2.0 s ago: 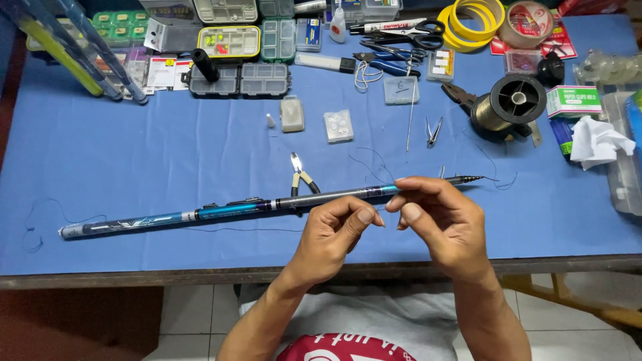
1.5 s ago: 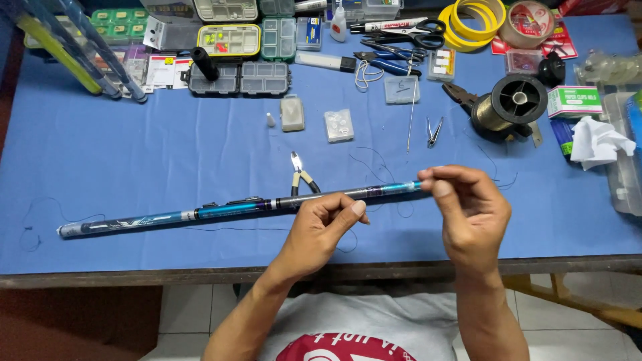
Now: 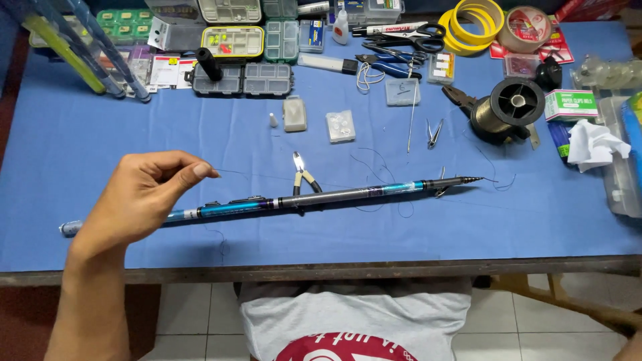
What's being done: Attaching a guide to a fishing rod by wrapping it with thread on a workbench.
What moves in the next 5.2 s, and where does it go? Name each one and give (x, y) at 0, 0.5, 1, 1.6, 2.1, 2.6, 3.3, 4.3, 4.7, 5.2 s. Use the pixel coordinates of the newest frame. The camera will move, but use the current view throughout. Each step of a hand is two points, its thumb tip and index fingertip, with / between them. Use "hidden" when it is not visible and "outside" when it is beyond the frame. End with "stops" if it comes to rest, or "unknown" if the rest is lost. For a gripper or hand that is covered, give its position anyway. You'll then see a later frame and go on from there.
long strand of black thread: (276, 178) (432, 214) (370, 176) (437, 164) (396, 158) (474, 214) (472, 209) (515, 213) (536, 203) (536, 203)
tiny metal rod guide: (217, 174) hidden hidden hidden (209, 177) hidden hidden (281, 174) (366, 169) (465, 164)
left hand: (206, 167)/(216, 178) (285, 157)/(287, 176) (365, 163)/(361, 183) (255, 170)/(266, 186) (192, 169)/(206, 177) (255, 191)/(264, 203) (318, 172)/(318, 187) (272, 162)/(282, 175) (289, 156)/(298, 169) (198, 139)/(200, 140)

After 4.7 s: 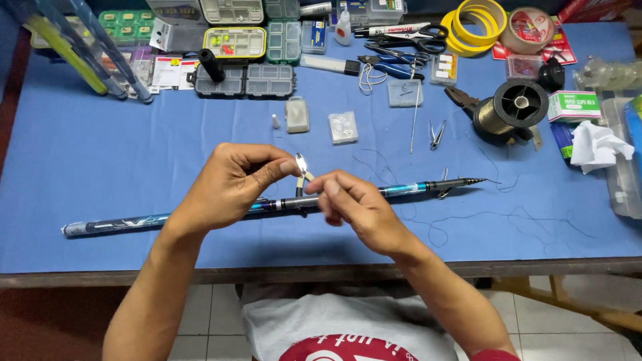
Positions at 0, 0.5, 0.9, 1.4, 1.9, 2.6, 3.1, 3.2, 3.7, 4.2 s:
blue and black telescopic fishing rod: (279, 205) (279, 205) (279, 205) (279, 205) (279, 205) (279, 205) (285, 200) (284, 199) (287, 195) (330, 222)
tangled clump of black thread: hidden (198, 143) (179, 146) (173, 147) stops
tiny metal rod guide: (372, 172) (471, 167) (498, 174) (529, 182) (452, 184) (456, 185) (468, 199) (466, 206) hidden hidden
left hand: (295, 159)/(304, 171) (202, 141)/(203, 141) (170, 137)/(169, 123) (290, 184)/(282, 167) unknown
right hand: (332, 181)/(308, 184) (482, 165)/(474, 169) (625, 152)/(611, 158) (542, 183)/(533, 184) (463, 183)/(455, 187) (467, 185)/(458, 186) (477, 198)/(468, 201) (476, 204)/(467, 208) (470, 170)/(453, 165) (416, 159)/(408, 169)

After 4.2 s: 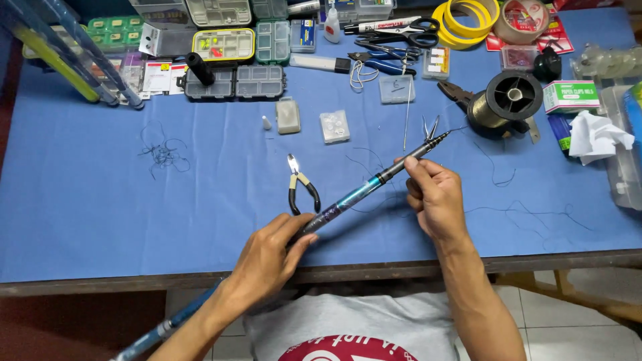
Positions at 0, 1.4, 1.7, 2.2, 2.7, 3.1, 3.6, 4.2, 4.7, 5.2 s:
blue and black telescopic fishing rod: (309, 228) (346, 252) (340, 261) (336, 265) (331, 268) (335, 277) (339, 261) (340, 261) (335, 264) (335, 264)
left hand: (313, 236)/(315, 219) (332, 306)/(329, 290) (341, 243)/(342, 234) (354, 177)/(366, 184) (361, 194)/(360, 184) (375, 209)/(373, 201) (367, 207)/(349, 185) (372, 209)/(365, 190) (365, 207)/(364, 189) (354, 187)/(367, 199)
right hand: (407, 157)/(399, 168) (378, 175)/(400, 203) (365, 186)/(386, 211) (357, 193)/(368, 222) (407, 180)/(394, 168) (392, 184)/(381, 160) (391, 201)/(383, 184) (395, 200)/(387, 188) (401, 204)/(391, 188) (389, 208)/(382, 210)

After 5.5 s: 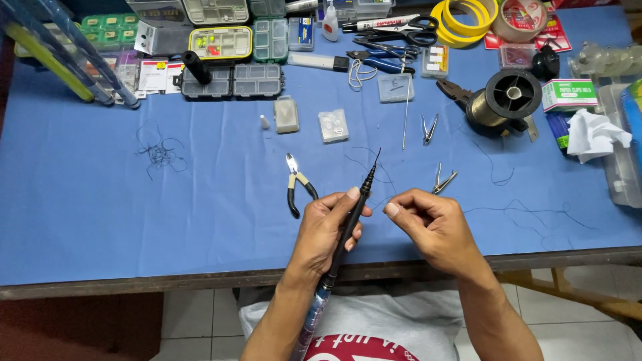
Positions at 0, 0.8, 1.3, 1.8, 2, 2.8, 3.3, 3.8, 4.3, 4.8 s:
tiny metal rod guide: (383, 210) (377, 204) (374, 200) (378, 203) (380, 204) (388, 209) (389, 211) (382, 212) stops
left hand: (357, 190)/(366, 202) (362, 189)/(372, 208) (362, 189)/(371, 209) (358, 193)/(363, 187) (373, 199)/(365, 185) (360, 198)/(365, 205) stops
right hand: (390, 210)/(383, 215) (381, 208)/(369, 189) (377, 201)/(370, 192) (375, 197)/(373, 199) (376, 197)/(373, 199) (389, 204)/(387, 211) (393, 210)/(390, 213) (389, 211)/(383, 215) (389, 209)/(383, 213) (384, 205)/(378, 208)

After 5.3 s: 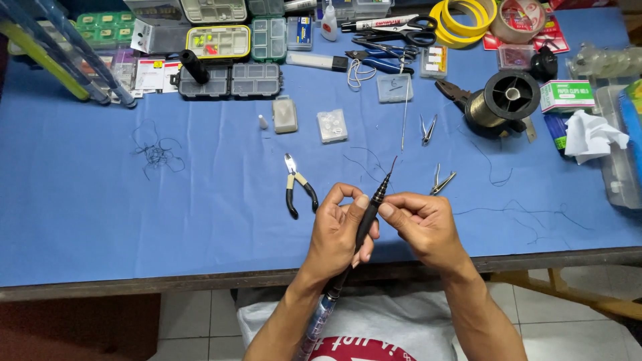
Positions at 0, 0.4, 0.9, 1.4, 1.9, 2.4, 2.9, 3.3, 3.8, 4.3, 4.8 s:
tiny metal rod guide: (378, 208) (381, 206) (391, 201) (414, 212) (415, 216) (410, 215) (406, 215) (407, 218) (404, 222) (405, 216) (402, 216)
left hand: (363, 196)/(367, 201) (368, 208)/(364, 202) (384, 216)/(381, 193) (378, 215)/(373, 192) (372, 212)/(375, 195) (374, 212)/(374, 202) (372, 206)/(367, 199) (372, 205)/(366, 198) (370, 202)/(363, 196) (376, 210)/(368, 200) (372, 212)/(376, 205)
right hand: (381, 206)/(371, 206) (384, 202)/(381, 210) (398, 199)/(394, 208) (418, 205)/(415, 216) (419, 208)/(416, 219) (415, 210)/(411, 217) (413, 212)/(409, 218) (413, 214)/(409, 219) (409, 217)/(405, 221) stops

